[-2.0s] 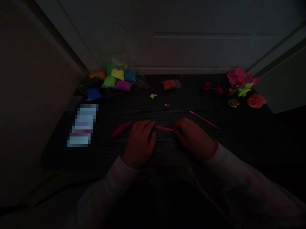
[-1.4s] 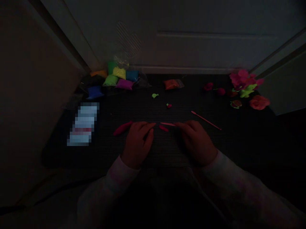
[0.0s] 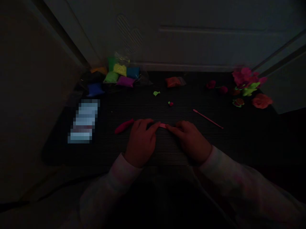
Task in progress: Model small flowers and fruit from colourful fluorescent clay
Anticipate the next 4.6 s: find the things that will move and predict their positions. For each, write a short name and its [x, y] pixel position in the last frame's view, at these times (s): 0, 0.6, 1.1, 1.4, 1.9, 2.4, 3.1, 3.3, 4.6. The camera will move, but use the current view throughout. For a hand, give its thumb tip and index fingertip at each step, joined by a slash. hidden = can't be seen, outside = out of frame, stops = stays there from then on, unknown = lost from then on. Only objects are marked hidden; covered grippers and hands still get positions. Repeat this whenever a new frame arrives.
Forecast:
pink plastic clay knife: [165, 127] [165, 127] [170, 126] [174, 126] [169, 131] [182, 122] hidden hidden hidden
small magenta clay strip: hidden hidden hidden [171, 125] [162, 131] [161, 130] [158, 136] [159, 136] [160, 130]
left hand: [153, 132]/[160, 123] [152, 129]/[156, 120] [153, 129]/[155, 121] [155, 129]/[156, 120] [161, 132]/[163, 131] [159, 135]/[160, 132] [157, 149]/[161, 138] [157, 150]/[160, 139] [156, 134]/[156, 130]
right hand: [177, 134]/[165, 126] [178, 136]/[166, 127] [183, 137]/[171, 126] [184, 135]/[174, 127] [181, 140]/[171, 134] [191, 131]/[185, 123] [163, 133]/[157, 128] [163, 135]/[160, 134] [163, 133]/[160, 133]

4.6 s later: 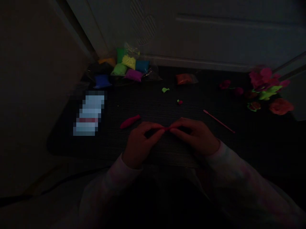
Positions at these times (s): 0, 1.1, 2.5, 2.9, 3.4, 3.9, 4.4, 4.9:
left hand: [163, 132]/[163, 128] [160, 129]/[161, 128] [166, 136]/[166, 123] [164, 135]/[168, 123] [164, 135]/[167, 124] [164, 135]/[169, 127] stops
right hand: [171, 132]/[168, 131] [174, 128]/[172, 128] [180, 132]/[172, 125] [180, 131]/[172, 128] [181, 131]/[171, 128] [180, 132]/[173, 126] [182, 133]/[175, 126] [184, 132]/[178, 125]

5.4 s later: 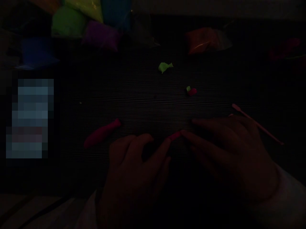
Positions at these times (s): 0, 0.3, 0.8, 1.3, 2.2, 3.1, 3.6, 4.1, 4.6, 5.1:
small magenta clay strip: [175, 135] [174, 136] [171, 135] [169, 138] [170, 138] [169, 140] [170, 138] [171, 138] [174, 137] [174, 136]
left hand: [161, 157]/[169, 141] [160, 158]/[168, 141] [158, 158]/[164, 142] [157, 157]/[163, 145] [160, 159]/[164, 146] [159, 158]/[162, 145] [159, 156]/[163, 144] [159, 160]/[165, 146] [161, 156]/[163, 139] [161, 158]/[163, 140]
right hand: [193, 147]/[183, 135] [191, 149]/[181, 136] [181, 153]/[170, 141] [183, 152]/[170, 141] [180, 154]/[168, 143] [182, 155]/[171, 140] [183, 154]/[171, 144] [186, 153]/[174, 145] [183, 153]/[171, 143] [183, 153]/[171, 140]

